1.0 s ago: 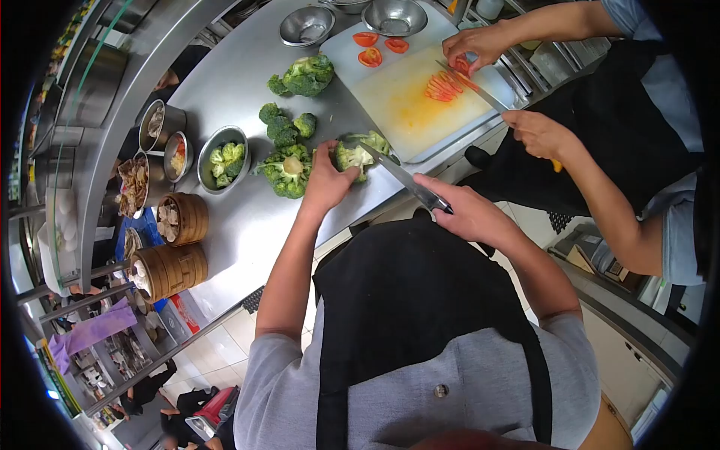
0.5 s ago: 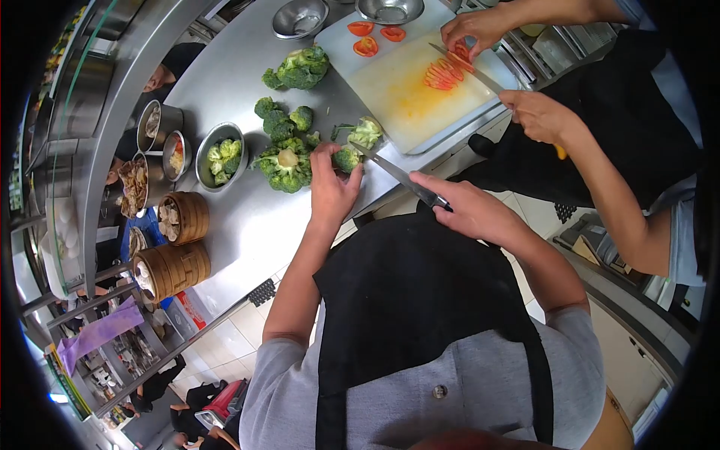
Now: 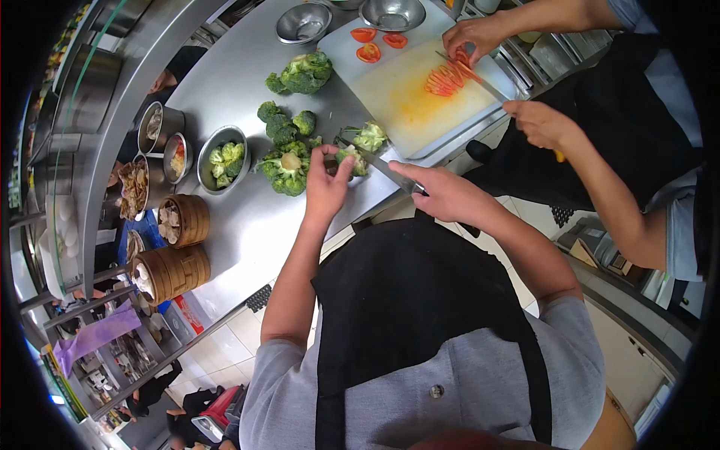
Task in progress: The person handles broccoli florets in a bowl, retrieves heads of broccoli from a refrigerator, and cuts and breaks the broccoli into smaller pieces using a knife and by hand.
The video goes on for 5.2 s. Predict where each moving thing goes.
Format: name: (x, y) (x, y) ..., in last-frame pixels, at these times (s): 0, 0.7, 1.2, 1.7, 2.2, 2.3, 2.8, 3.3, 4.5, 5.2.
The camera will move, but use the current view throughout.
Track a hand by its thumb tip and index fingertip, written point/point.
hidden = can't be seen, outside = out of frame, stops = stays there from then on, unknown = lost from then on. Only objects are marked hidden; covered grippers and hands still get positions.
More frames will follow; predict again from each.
black-handled kitchen knife: (388, 171) (388, 172) (396, 176) (390, 177) (375, 167) (372, 165) (389, 148) (444, 151) (399, 107) (380, 92)
large broccoli chunk: (350, 162) (343, 155) (352, 164) (354, 166) (348, 161) (348, 162) (332, 154) (350, 161) (331, 141) (298, 141)
small pale broccoli chunk: (370, 137) (370, 137) (370, 137) (370, 137) (370, 137) (370, 137) (370, 137) (354, 94) hidden hidden
left hand: (351, 161)/(337, 153) (349, 164)/(329, 144) (366, 177)/(347, 154) (367, 176)/(345, 155) (362, 172)/(338, 152) (363, 174)/(341, 154) (343, 167)/(326, 137) (363, 112)/(344, 91) (342, 148)/(328, 124) (284, 133)/(309, 125)
right hand: (414, 195)/(390, 161) (418, 197)/(396, 164) (434, 213)/(412, 175) (436, 216)/(405, 180) (407, 196)/(376, 164) (400, 191)/(373, 160) (414, 185)/(400, 147) (457, 194)/(458, 156) (429, 141)/(410, 110) (384, 121)/(375, 95)

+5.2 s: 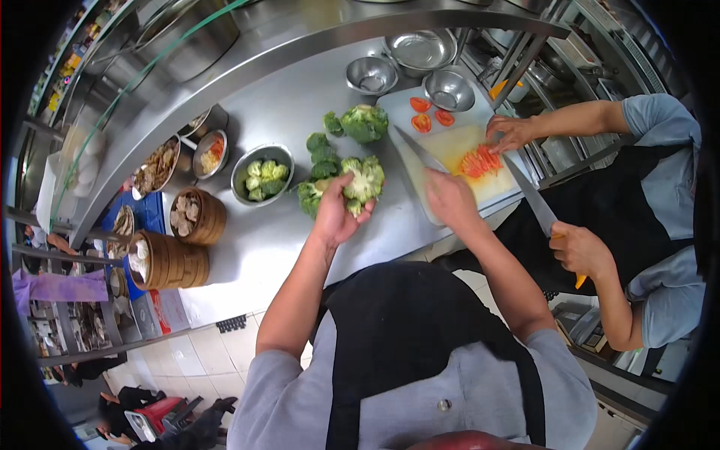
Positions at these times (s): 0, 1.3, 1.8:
black-handled kitchen knife: (431, 161) (438, 174) (438, 174)
large broccoli chunk: (361, 182) (375, 203) (362, 165)
left hand: (350, 171)/(372, 171) (370, 189)/(377, 190) (372, 174)/(357, 158)
right hand: (428, 186)/(427, 162) (382, 190)/(384, 188) (380, 172)/(382, 172)

